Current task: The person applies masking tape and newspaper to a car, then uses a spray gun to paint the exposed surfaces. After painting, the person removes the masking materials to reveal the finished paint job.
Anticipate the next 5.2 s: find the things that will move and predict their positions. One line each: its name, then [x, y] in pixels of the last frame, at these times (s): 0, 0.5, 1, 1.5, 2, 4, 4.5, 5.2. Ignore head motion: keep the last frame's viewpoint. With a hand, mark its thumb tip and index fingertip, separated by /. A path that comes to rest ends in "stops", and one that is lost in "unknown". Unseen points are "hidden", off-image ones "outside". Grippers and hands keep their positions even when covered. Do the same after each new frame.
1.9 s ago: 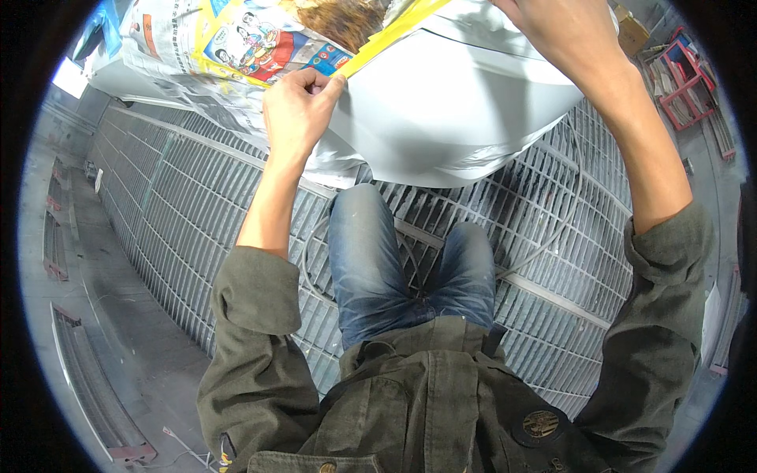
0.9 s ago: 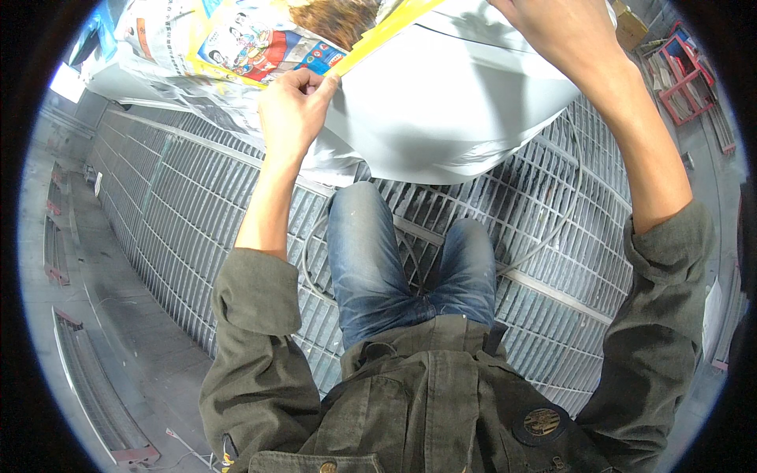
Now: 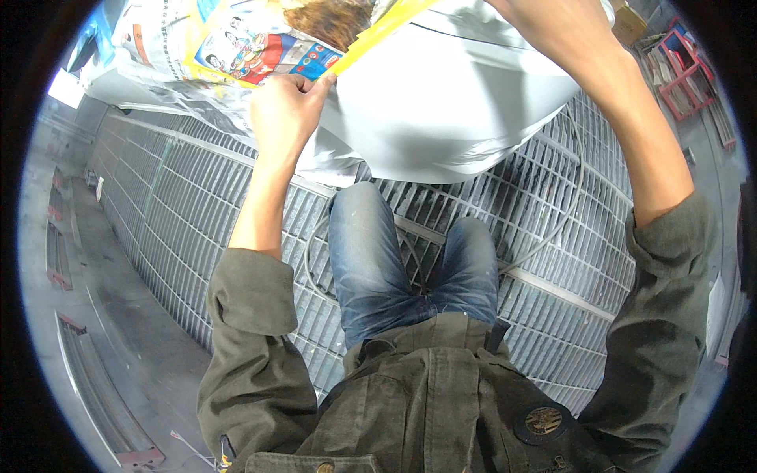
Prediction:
yellow masking tape roll: hidden hidden hidden hidden hidden hidden [619, 31] [594, 38]
strip of yellow masking tape: [376, 34] [385, 28] [392, 21] [397, 19] [390, 22] outside [387, 21] [387, 21]
left hand: [333, 78]/[310, 99] [344, 64]/[316, 83] [350, 57]/[324, 74] [356, 53]/[328, 67] [352, 55]/[323, 65] [407, 12]/[367, 6] outside [335, 73]/[297, 81]

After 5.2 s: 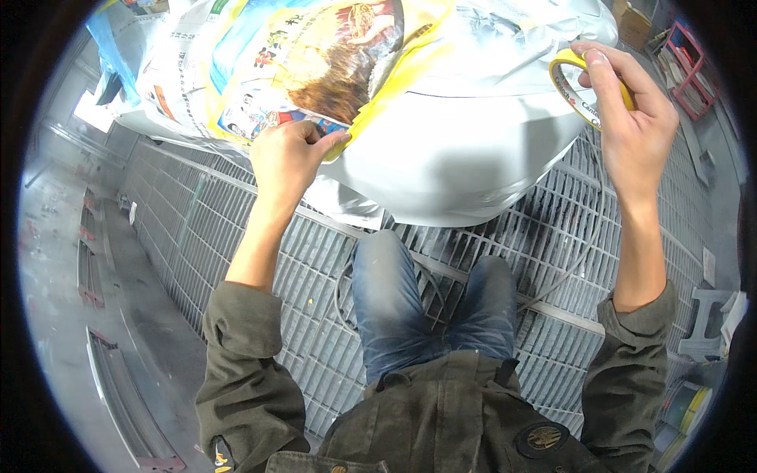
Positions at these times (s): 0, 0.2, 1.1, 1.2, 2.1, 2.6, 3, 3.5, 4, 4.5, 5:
yellow masking tape roll: [584, 85] [577, 85] [461, 255] [445, 277] [425, 385] [372, 285] [324, 307] [198, 293] [162, 219] [159, 216] [155, 215]
blue spray gun with gray cup: hidden hidden hidden hidden outside outside outside outside outside [244, 432] [298, 365]
long gray air hose: [580, 258] [580, 258] [580, 258] [580, 258] [580, 258] [580, 258] [419, 358] [402, 381] [276, 305] [270, 290] [277, 265]
left hand: [347, 139]/[314, 148] [334, 152]/[305, 156] [427, 242]/[433, 247] [423, 256]/[425, 263] [418, 404]/[408, 400] [367, 301]/[343, 295] [328, 325]/[311, 317] [207, 314]/[194, 304] [166, 232]/[157, 225] [162, 229]/[153, 224] [158, 227]/[152, 225]
right hand: [592, 58]/[577, 45] [588, 57]/[571, 41] [481, 258]/[475, 216] [458, 269]/[448, 231] [465, 461]/[464, 455] [443, 463]/[434, 468] [443, 471]/[443, 472] outside [295, 421]/[314, 405] [261, 344]/[270, 337] [308, 311]/[322, 303]

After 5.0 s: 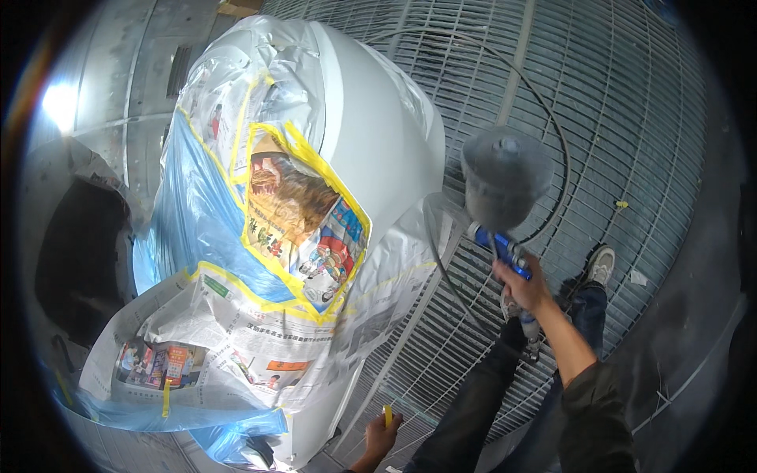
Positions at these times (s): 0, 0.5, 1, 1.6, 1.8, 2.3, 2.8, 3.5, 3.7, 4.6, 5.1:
yellow masking tape roll: [388, 416] [392, 415] [394, 419] [400, 431] [402, 440] [462, 397] hidden hidden hidden hidden hidden
blue spray gun with gray cup: [498, 229] [433, 203] [391, 81] outside outside hidden hidden hidden hidden hidden hidden
long gray air hose: [453, 287] [449, 319] [451, 247] [515, 235] [546, 283] [655, 360] [639, 1] hidden hidden hidden hidden
left hand: [400, 415]/[396, 424] [404, 414]/[402, 423] [406, 417]/[405, 425] [411, 428]/[410, 434] [409, 436]/[414, 441] [477, 391]/[480, 403] [557, 212]/[558, 229] outside outside outside outside
right hand: [497, 263]/[494, 252] [470, 292]/[463, 290] [476, 178]/[466, 147] [402, 27]/outside [454, 66]/[434, 37] unknown

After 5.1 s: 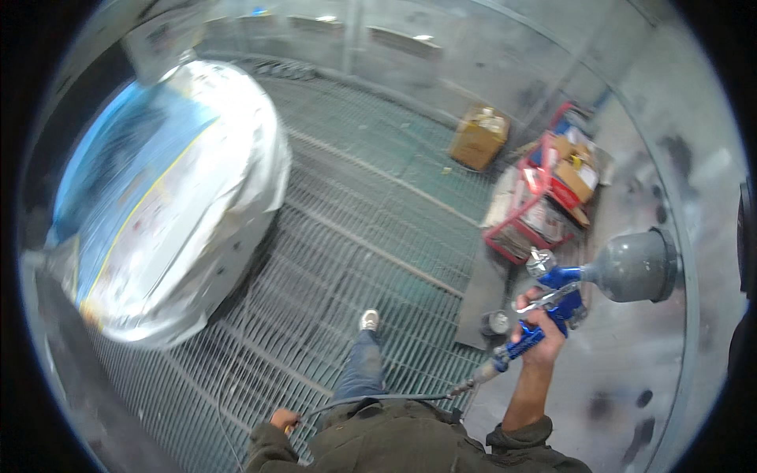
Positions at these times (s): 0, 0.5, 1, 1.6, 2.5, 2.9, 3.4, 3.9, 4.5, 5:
yellow masking tape roll: hidden [354, 250] [572, 161] hidden hidden hidden hidden hidden hidden hidden
blue spray gun with gray cup: [577, 281] [598, 219] [600, 190] [572, 117] [413, 3] [358, 2] [300, 18] [262, 39] [236, 25] [230, 30]
long gray air hose: [373, 397] [504, 237] [562, 187] [513, 174] [418, 90] [401, 60] [357, 54] [330, 48] [289, 34] [286, 35]
left hand: [298, 416]/[294, 423] [364, 254]/[355, 256] [570, 170]/[570, 168] [491, 206]/[482, 214] [438, 188]/[440, 201] [438, 128]/[447, 136] [409, 101]/[418, 105] [380, 77]/[388, 79] [332, 54]/[342, 54] [325, 56]/[333, 55]
right hand: [542, 311]/[537, 288] [577, 227]/[583, 209] [587, 190]/[588, 184] [564, 122]/[558, 119] [415, 11]/[410, 10] [364, 7]/[359, 10] [310, 21]/[301, 20] [274, 35]/[269, 41] [246, 23]/[243, 26] [240, 27]/[239, 29]

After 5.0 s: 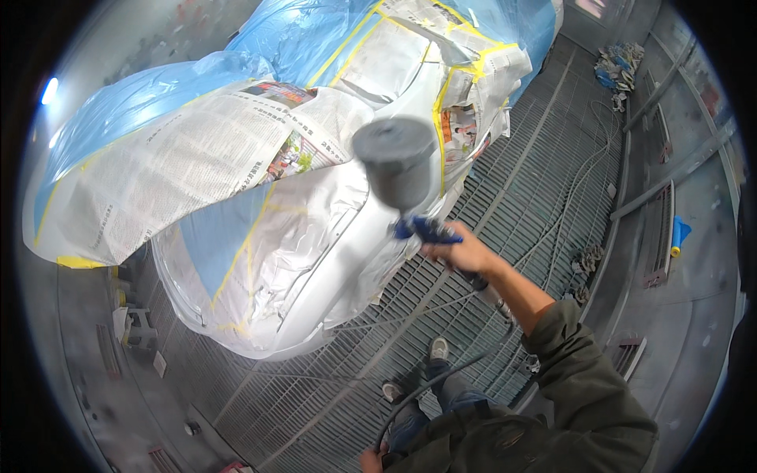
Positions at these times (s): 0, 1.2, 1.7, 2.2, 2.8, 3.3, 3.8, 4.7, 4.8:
blue spray gun with gray cup: [410, 219] [443, 66] [409, 215] [312, 418] [506, 310] [483, 350] [524, 312] [460, 229] [459, 225]
long gray air hose: [426, 387] [424, 317] [424, 397] [397, 468] [405, 435] [454, 443] [437, 453] [332, 334] [335, 333]
left hand: [382, 441]/[380, 453] [395, 421]/[396, 434] [384, 443]/[384, 451] outside outside outside [434, 411]/[430, 414] [361, 343]/[365, 348] [362, 343]/[366, 348]
right hand: [424, 250]/[428, 248] [439, 97]/[444, 98] [430, 260]/[426, 234] [343, 429]/[321, 411] [488, 335]/[488, 322] [479, 374]/[471, 370] [513, 342]/[505, 338] [467, 246]/[462, 242] [468, 243]/[462, 239]

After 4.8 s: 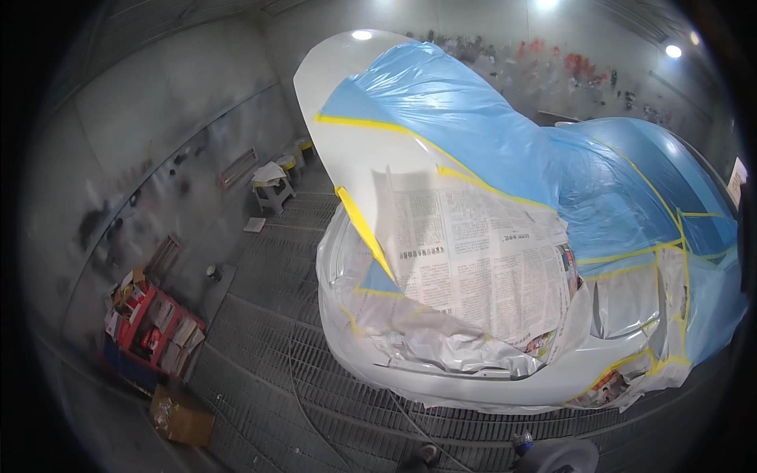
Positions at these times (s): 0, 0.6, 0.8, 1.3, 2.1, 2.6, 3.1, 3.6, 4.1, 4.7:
blue spray gun with gray cup: [539, 453] [602, 430] [615, 435] [617, 456] outside outside outside outside outside outside
long gray air hose: [405, 414] [446, 453] outside outside outside outside outside outside outside outside
left hand: [403, 432]/[400, 435] outside outside outside outside outside outside outside outside outside
right hand: [529, 466]/[530, 461] [578, 455]/[577, 448] [600, 454]/[600, 446] outside/[600, 466] outside outside outside outside outside outside

